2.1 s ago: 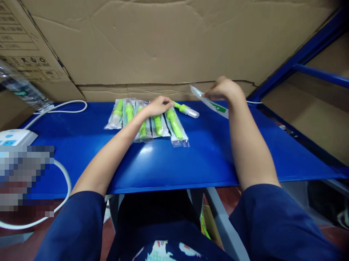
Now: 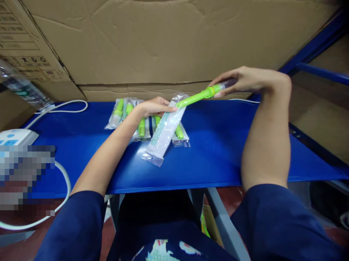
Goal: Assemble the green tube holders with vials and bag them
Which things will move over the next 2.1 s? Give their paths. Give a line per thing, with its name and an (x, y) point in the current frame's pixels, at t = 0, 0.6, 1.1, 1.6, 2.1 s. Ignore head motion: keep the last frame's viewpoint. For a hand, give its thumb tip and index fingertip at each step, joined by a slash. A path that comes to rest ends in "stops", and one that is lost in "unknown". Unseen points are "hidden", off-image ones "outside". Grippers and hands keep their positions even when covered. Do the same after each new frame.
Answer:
clear plastic bag with paper insert: (165, 130) (169, 129) (170, 129) (169, 118) (167, 120)
green tube holder with clear vial: (206, 94) (180, 108) (173, 123) (170, 117) (168, 118)
left hand: (180, 112)/(175, 114) (188, 109)/(174, 114) (186, 100)/(176, 107) (176, 90)/(175, 90) (171, 86)/(165, 92)
right hand: (212, 97)/(208, 89) (190, 99)/(185, 86) (182, 96)/(178, 94) (175, 86)/(175, 87) (168, 90)/(171, 85)

